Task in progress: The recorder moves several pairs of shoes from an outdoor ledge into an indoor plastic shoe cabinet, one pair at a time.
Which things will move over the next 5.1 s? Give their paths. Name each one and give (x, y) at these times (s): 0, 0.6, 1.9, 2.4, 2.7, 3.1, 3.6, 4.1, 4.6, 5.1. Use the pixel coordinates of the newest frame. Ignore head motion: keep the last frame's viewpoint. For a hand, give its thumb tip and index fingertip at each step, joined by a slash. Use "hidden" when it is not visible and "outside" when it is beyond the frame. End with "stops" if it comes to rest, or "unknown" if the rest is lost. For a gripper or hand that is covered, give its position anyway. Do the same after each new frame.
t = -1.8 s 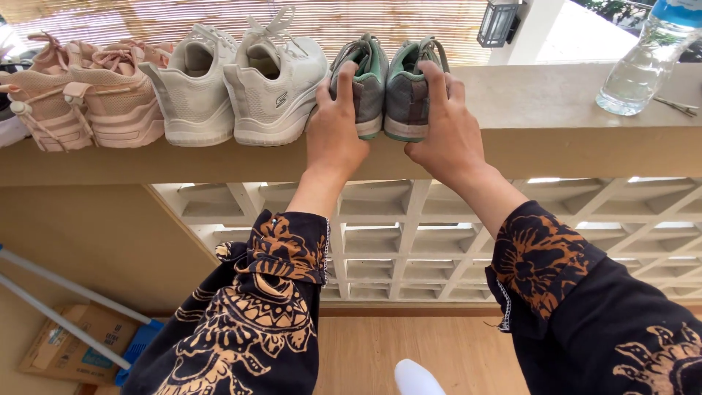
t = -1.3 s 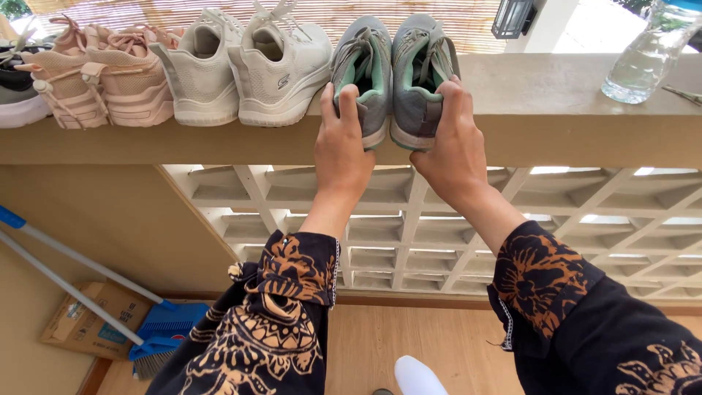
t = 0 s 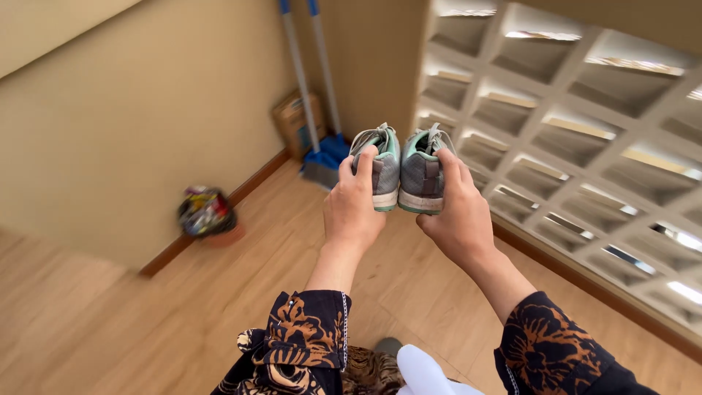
gray and mint sneaker: (377, 167) (118, 340) outside outside outside outside outside outside outside outside
gray and mint sneaker: (424, 170) (165, 304) outside outside outside outside outside outside outside outside
left hand: (378, 205)/(374, 150) (155, 369)/(84, 337) outside outside outside outside outside outside outside outside
right hand: (424, 216)/(441, 151) (204, 338)/(159, 279) outside outside outside outside outside outside outside outside

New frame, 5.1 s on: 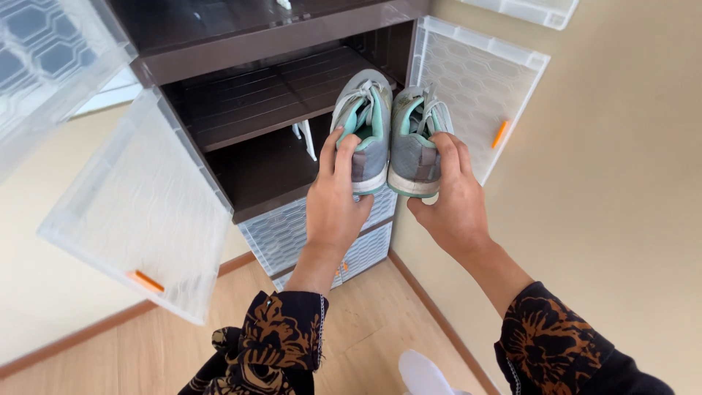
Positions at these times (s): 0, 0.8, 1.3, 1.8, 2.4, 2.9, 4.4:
gray and mint sneaker: (363, 129) (327, 32) outside outside outside outside outside
gray and mint sneaker: (419, 140) (397, 38) outside outside outside outside outside
left hand: (368, 195)/(356, 139) (342, 116)/(330, 49) (275, 3)/outside outside outside outside outside
right hand: (412, 201)/(433, 136) (397, 111)/(416, 26) outside outside outside outside outside

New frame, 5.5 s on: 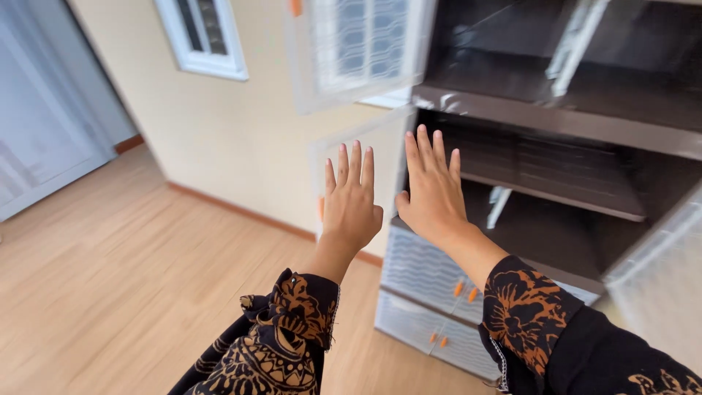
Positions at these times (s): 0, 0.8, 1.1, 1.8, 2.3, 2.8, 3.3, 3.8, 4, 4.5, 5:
left hand: (371, 208)/(364, 149) (90, 311)/(44, 262) outside outside outside outside outside unknown
right hand: (407, 194)/(412, 134) (155, 267)/(119, 217) (83, 270)/(50, 218) outside outside outside outside outside unknown

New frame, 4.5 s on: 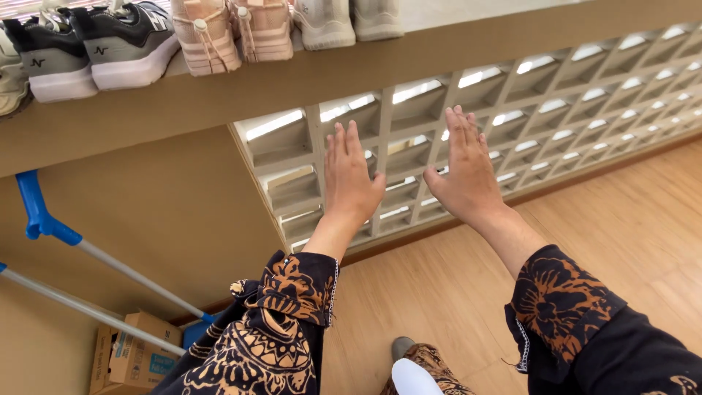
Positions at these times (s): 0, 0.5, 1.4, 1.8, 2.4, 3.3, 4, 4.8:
white sneaker: (325, 22) (325, 22) (330, 73) (355, 116) (323, 213) hidden hidden hidden
white sneaker: (377, 18) (377, 18) (397, 59) (423, 96) (402, 168) outside hidden hidden
left hand: (380, 175)/(349, 122) (304, 33)/(316, 74) (298, 84)/(294, 91) (338, 155)/(330, 156) (302, 266)/(296, 243) unknown
right hand: (428, 168)/(450, 110) (436, 36)/(420, 96) (418, 61)/(400, 100) (445, 118)/(411, 133) (430, 193)/(393, 198) outside unknown

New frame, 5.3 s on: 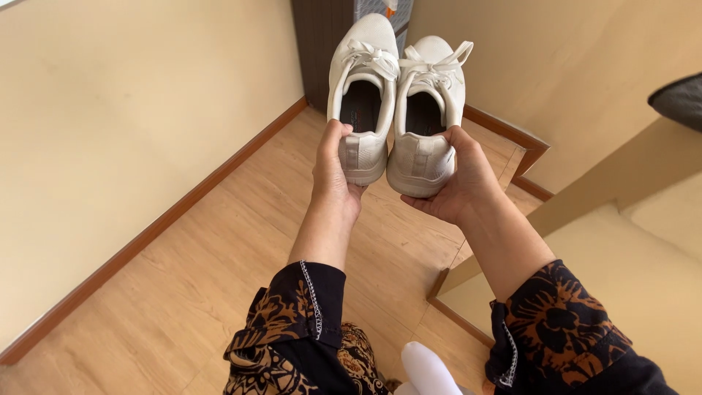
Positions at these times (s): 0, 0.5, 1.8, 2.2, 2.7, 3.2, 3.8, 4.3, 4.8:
white sneaker: (363, 101) (398, 63) outside outside outside outside outside outside outside
white sneaker: (427, 116) (445, 94) outside outside outside outside outside outside outside
left hand: (344, 124)/(352, 128) (381, 70)/(385, 82) outside outside outside outside outside outside outside
right hand: (443, 132)/(432, 148) (456, 95)/(437, 118) outside outside outside outside outside outside outside

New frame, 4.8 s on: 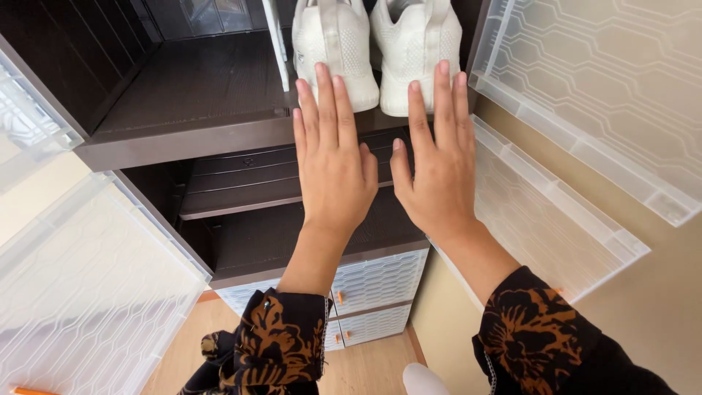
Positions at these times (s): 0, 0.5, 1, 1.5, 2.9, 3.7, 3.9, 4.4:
white sneaker: (333, 53) (336, 28) (340, 25) (345, 21) hidden hidden hidden hidden
white sneaker: (418, 53) (410, 28) (414, 25) (418, 20) hidden hidden hidden hidden
left hand: (359, 146)/(332, 76) (384, 122)/(337, 59) (373, 85)/(305, 45) (381, 89)/(304, 39) outside unknown
right hand: (402, 142)/(412, 81) (401, 117)/(407, 65) (406, 79)/(451, 29) (417, 73)/(459, 30) outside outside outside unknown

